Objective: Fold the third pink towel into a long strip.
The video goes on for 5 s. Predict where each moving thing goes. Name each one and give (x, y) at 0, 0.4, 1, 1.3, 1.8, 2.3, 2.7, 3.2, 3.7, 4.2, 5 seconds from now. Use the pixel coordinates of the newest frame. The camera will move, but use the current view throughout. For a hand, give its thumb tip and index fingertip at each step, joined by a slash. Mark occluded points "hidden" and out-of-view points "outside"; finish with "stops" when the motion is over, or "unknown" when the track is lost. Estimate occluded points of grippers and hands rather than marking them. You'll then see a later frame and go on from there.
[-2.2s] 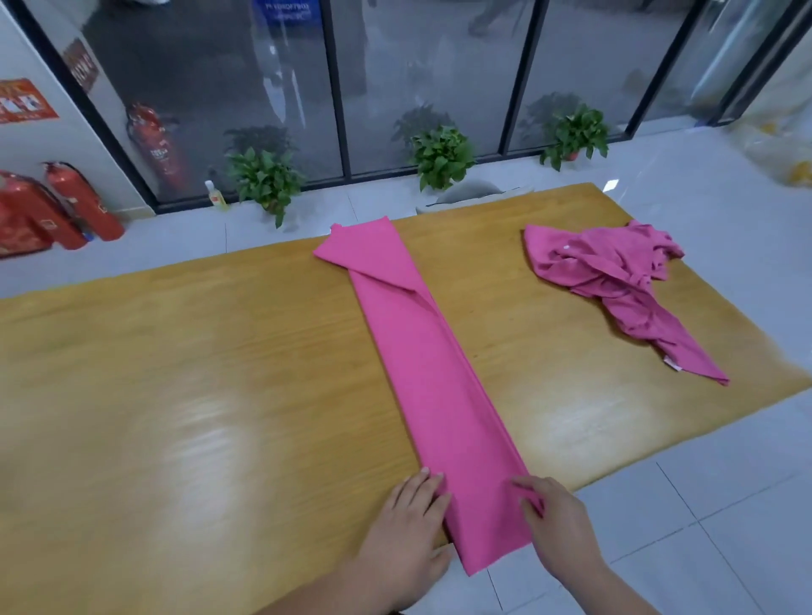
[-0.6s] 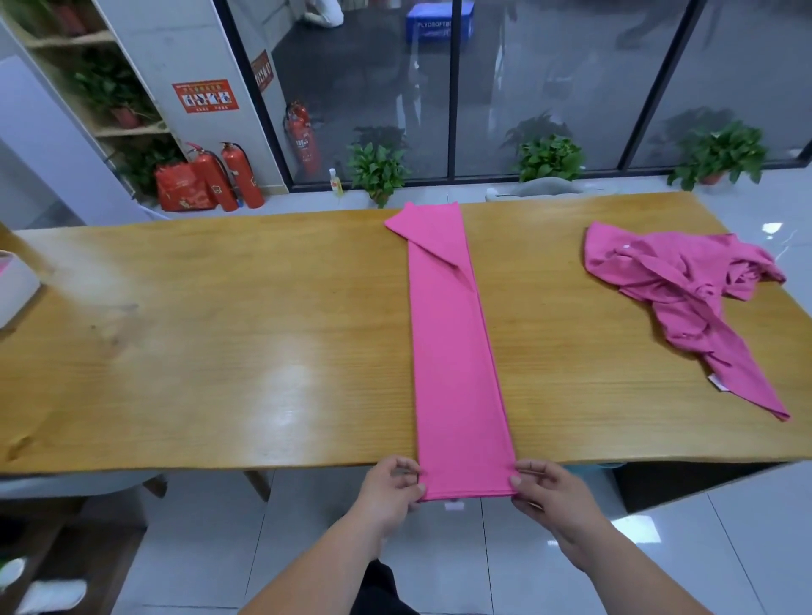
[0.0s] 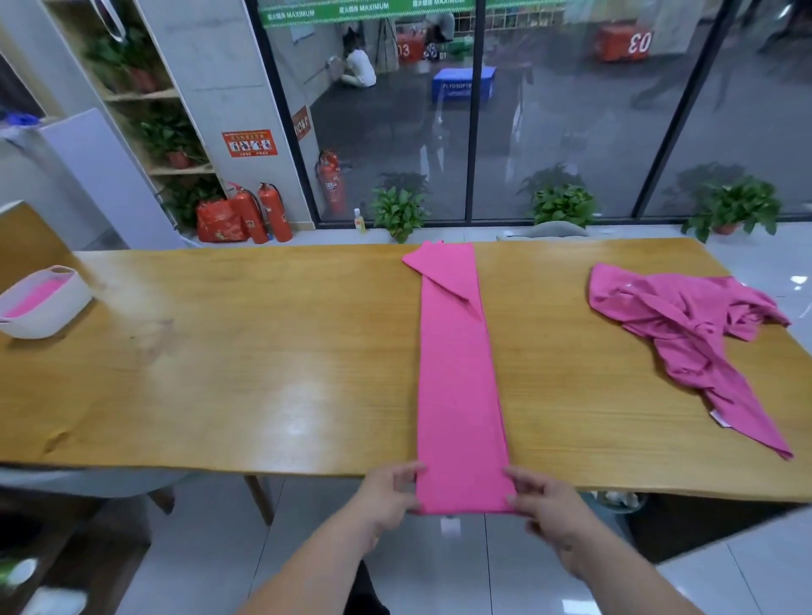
pink towel with strap: (457, 374) (462, 382) (466, 417) (464, 385) (459, 388) (457, 390) (447, 361) (459, 357) (459, 354) (458, 344) (457, 333)
left hand: (421, 510)/(431, 468) (421, 512)/(429, 469) (423, 612)/(427, 557) (437, 465)/(446, 430) (437, 443)/(442, 413) (429, 469)/(432, 444) (425, 406)/(429, 380) (439, 369)/(439, 351) (432, 312)/(425, 302) (433, 299)/(429, 300) (432, 278)/(426, 276)
right hand: (509, 505)/(500, 472) (519, 509)/(508, 476) outside/(516, 580) (502, 478)/(487, 438) (469, 453)/(471, 428) (461, 467)/(464, 444) (445, 381)/(455, 366) (477, 339)/(474, 326) (484, 308)/(489, 303) (479, 303)/(479, 299) (476, 277)/(476, 271)

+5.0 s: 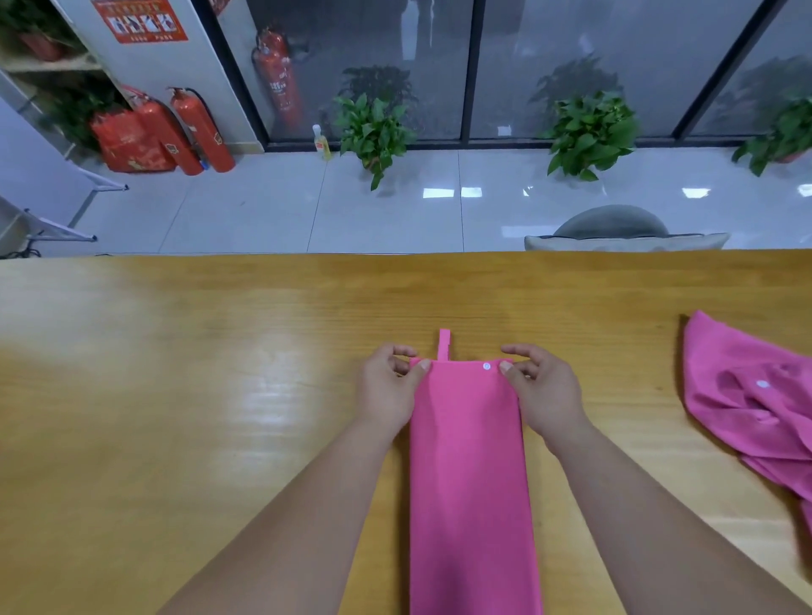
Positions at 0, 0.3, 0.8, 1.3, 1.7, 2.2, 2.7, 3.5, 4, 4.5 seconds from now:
pink towel with strap: (469, 488) (446, 496) (456, 482) (451, 462) (452, 463) (455, 447) (455, 434) (452, 456) (458, 462) (468, 485)
left hand: (425, 361)/(415, 356) (402, 424)/(384, 387) (378, 471)/(369, 424) (379, 469)/(369, 423) (378, 469)/(368, 423) (378, 469)/(368, 423) (378, 469)/(368, 423) (377, 471)/(367, 425) (446, 605)/(430, 531) outside
right hand: (502, 363)/(501, 349) (452, 417)/(470, 380) (414, 388)/(433, 344) (422, 482)/(449, 427) (417, 436)/(442, 388) (420, 417)/(446, 373) (419, 444)/(445, 395) (418, 583)/(446, 514) (466, 606)/(491, 539) outside

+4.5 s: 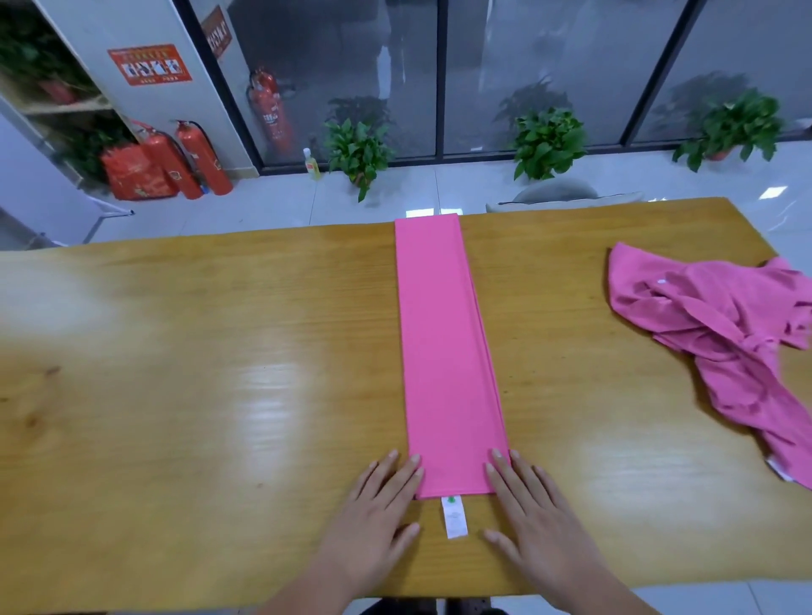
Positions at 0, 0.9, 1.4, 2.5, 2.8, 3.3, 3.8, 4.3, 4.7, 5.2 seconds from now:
left hand: (420, 522)/(419, 467) (434, 505)/(428, 463) (422, 475)/(422, 469) (428, 486)/(419, 465) (417, 466)/(415, 466) (420, 452)/(411, 454) (405, 478)/(418, 466) (415, 483)/(422, 459) (413, 455)/(410, 438) (411, 477)/(421, 471)
right hand: (485, 530)/(495, 466) (502, 465)/(501, 457) (501, 495)/(499, 468) (512, 461)/(503, 454) (499, 469)/(501, 450) (505, 449)/(504, 433) (523, 469)/(507, 459) (507, 469)/(500, 448) (506, 454)/(506, 431) (523, 471)/(507, 460)

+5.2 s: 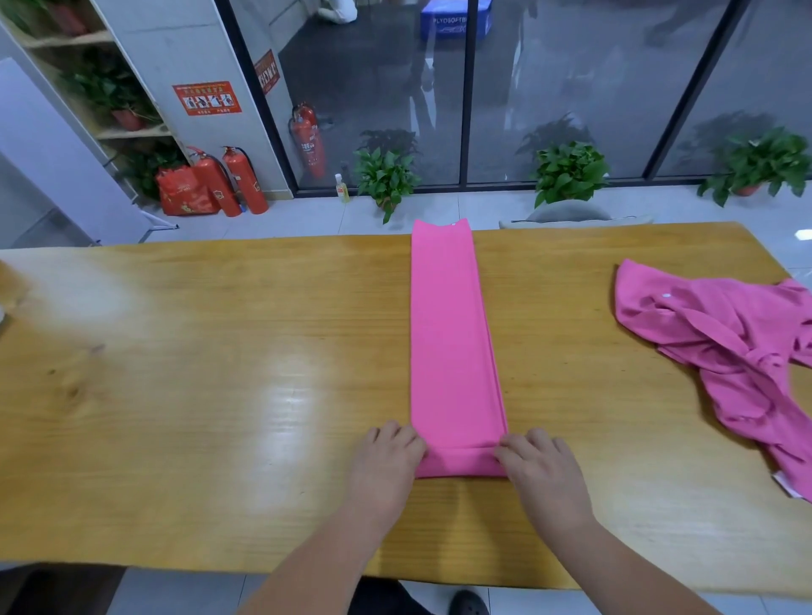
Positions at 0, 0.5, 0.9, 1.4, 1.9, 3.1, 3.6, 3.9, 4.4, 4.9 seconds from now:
pink towel with strap: (453, 350) (452, 347) (454, 347) (452, 351) (452, 350) (453, 359) (452, 362) (451, 366) (450, 359) (453, 370)
left hand: (409, 465)/(419, 459) (419, 483)/(421, 450) (415, 463)/(403, 443) (415, 459)/(421, 454) (421, 474)/(423, 442) (426, 485)/(425, 451) (423, 454)/(409, 438) (421, 444)/(410, 431) (428, 464)/(426, 428) (417, 444)/(403, 427)
right hand: (519, 468)/(503, 455) (510, 476)/(497, 447) (505, 464)/(510, 438) (506, 459)/(502, 451) (507, 470)/(502, 446) (509, 481)/(503, 444) (511, 451)/(510, 432) (506, 440)/(514, 421) (505, 463)/(499, 426) (503, 441)/(505, 418)

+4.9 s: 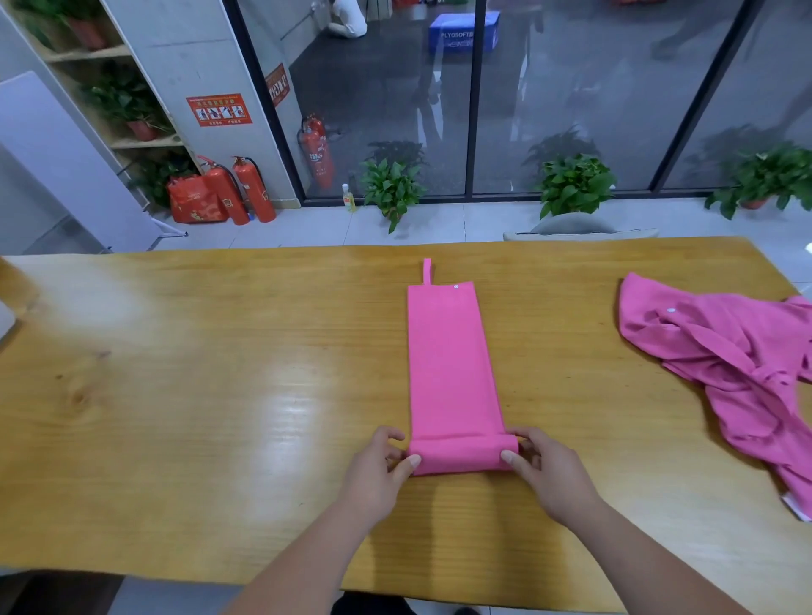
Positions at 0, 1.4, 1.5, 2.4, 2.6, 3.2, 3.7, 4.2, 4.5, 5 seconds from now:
pink towel with strap: (454, 383) (457, 399) (458, 405) (458, 392) (460, 409) (459, 409) (463, 435) (462, 435) (461, 447) (459, 422)
left hand: (417, 457)/(404, 440) (415, 460)/(406, 445) (417, 460)/(405, 447) (420, 452)/(416, 412) (418, 452)/(411, 425) (433, 454)/(422, 424) (424, 455)/(418, 424) (439, 447)/(426, 415) (441, 455)/(427, 427) (434, 414)/(404, 403)
right hand: (504, 456)/(506, 433) (503, 464)/(506, 444) (502, 465)/(507, 447) (500, 453)/(497, 414) (501, 453)/(506, 421) (497, 443)/(498, 426) (495, 454)/(499, 426) (487, 443)/(493, 429) (490, 456)/(488, 441) (474, 427)/(471, 393)

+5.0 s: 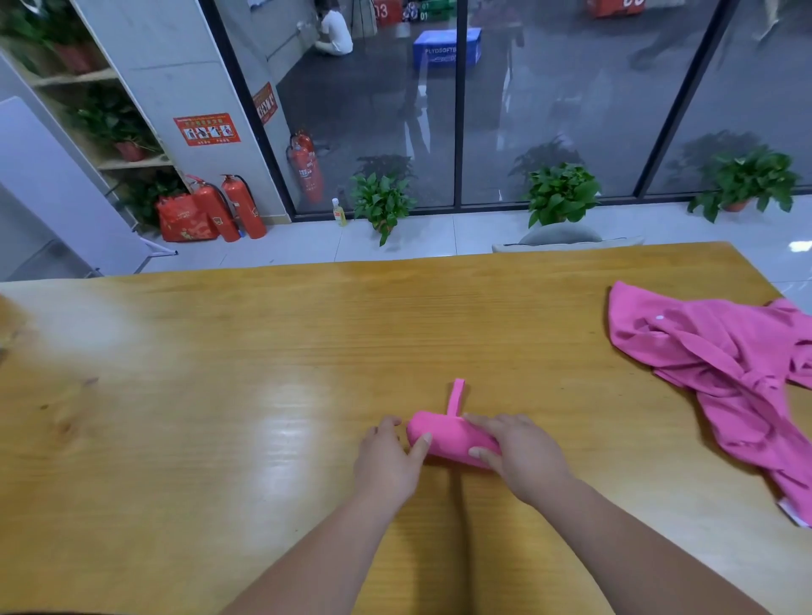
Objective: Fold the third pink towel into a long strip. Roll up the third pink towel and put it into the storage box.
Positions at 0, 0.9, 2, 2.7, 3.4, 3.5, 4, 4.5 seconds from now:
pink towel with strap: (454, 439) (435, 490) (439, 491) (413, 415) (334, 461) (307, 485) (87, 539) outside
left hand: (429, 432)/(398, 421) (448, 478)/(431, 420) (452, 491)/(439, 456) (412, 450)/(401, 394) (356, 467)/(311, 433) (333, 485)/(296, 428) (91, 544)/(78, 515) outside
right hand: (469, 444)/(466, 408) (480, 505)/(482, 477) (518, 444)/(498, 428) (439, 411)/(408, 406) (355, 447)/(328, 440) (315, 442)/(287, 437) (176, 491)/(158, 482) outside

